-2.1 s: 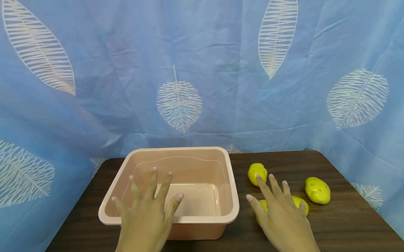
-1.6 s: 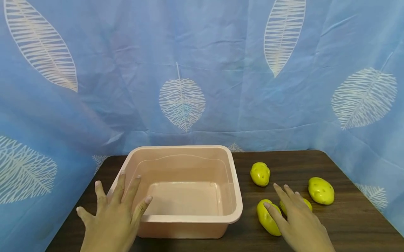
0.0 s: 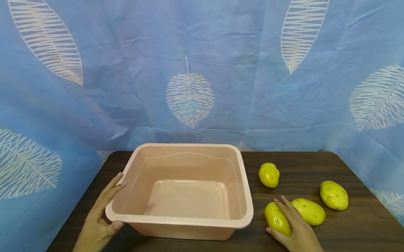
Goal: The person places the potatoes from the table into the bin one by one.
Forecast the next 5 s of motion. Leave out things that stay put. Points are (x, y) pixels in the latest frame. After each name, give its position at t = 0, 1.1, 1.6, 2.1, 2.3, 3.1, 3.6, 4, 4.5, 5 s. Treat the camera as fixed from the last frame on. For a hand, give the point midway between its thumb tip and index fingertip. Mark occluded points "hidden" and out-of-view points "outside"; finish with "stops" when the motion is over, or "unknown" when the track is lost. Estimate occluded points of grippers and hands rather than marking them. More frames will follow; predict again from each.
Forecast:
yellow potato: (277, 219) (274, 217) (280, 212) (284, 204) (283, 200) (264, 182) (237, 176) (219, 168) (189, 161) (168, 161)
right hand: (274, 213) (273, 215) (275, 210) (279, 202) (280, 197) (259, 179) (231, 174) (212, 165) (181, 158) (161, 159)

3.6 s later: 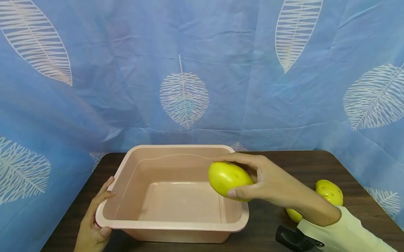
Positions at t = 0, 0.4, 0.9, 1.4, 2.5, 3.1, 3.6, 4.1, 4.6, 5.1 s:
yellow potato: (230, 180) (212, 171) (181, 164) (161, 164) (151, 178) (150, 179) (161, 215) stops
right hand: (226, 176) (207, 167) (174, 160) (154, 161) (144, 179) (145, 180) (146, 173) (155, 174) (182, 163) (217, 157)

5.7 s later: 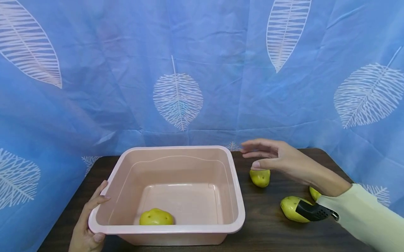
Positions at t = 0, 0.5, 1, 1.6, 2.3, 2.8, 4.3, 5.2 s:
yellow potato: (295, 209) (295, 209) (295, 209) (295, 209) (299, 207) (297, 206) (295, 199) (282, 180)
right hand: (251, 155) (282, 169) (300, 185) (302, 199) (297, 204) (295, 205) (294, 199) (281, 185)

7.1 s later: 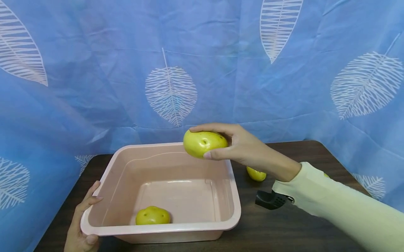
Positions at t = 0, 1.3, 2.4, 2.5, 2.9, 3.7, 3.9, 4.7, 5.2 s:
yellow potato: (205, 144) (142, 150) (138, 171) (138, 172) (148, 187) stops
right hand: (202, 142) (140, 149) (137, 170) (137, 170) (141, 172) (138, 171) (140, 163) (192, 146) (233, 147)

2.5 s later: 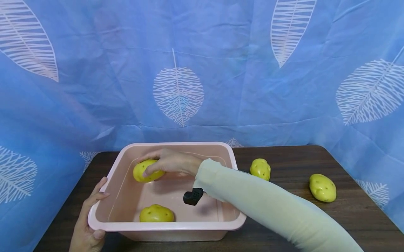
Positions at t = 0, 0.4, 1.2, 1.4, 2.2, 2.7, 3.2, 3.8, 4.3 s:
yellow potato: (149, 171) (158, 186) stops
right hand: (143, 169) (148, 171) (145, 170) (148, 162) (200, 147) (241, 149) (292, 155) (326, 167) (332, 170)

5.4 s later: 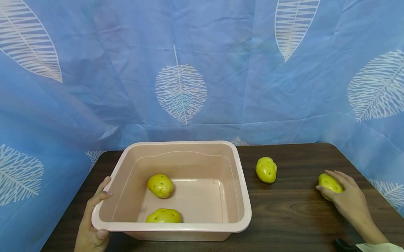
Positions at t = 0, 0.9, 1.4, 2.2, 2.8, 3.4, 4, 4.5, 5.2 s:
yellow potato: (330, 186) (325, 184) (318, 184) (293, 167) (259, 153) (226, 149) (196, 147) (178, 147) (178, 153)
right hand: (328, 176) (320, 179) (314, 178) (289, 162) (258, 152) (224, 149) (193, 146) (175, 144) (175, 150)

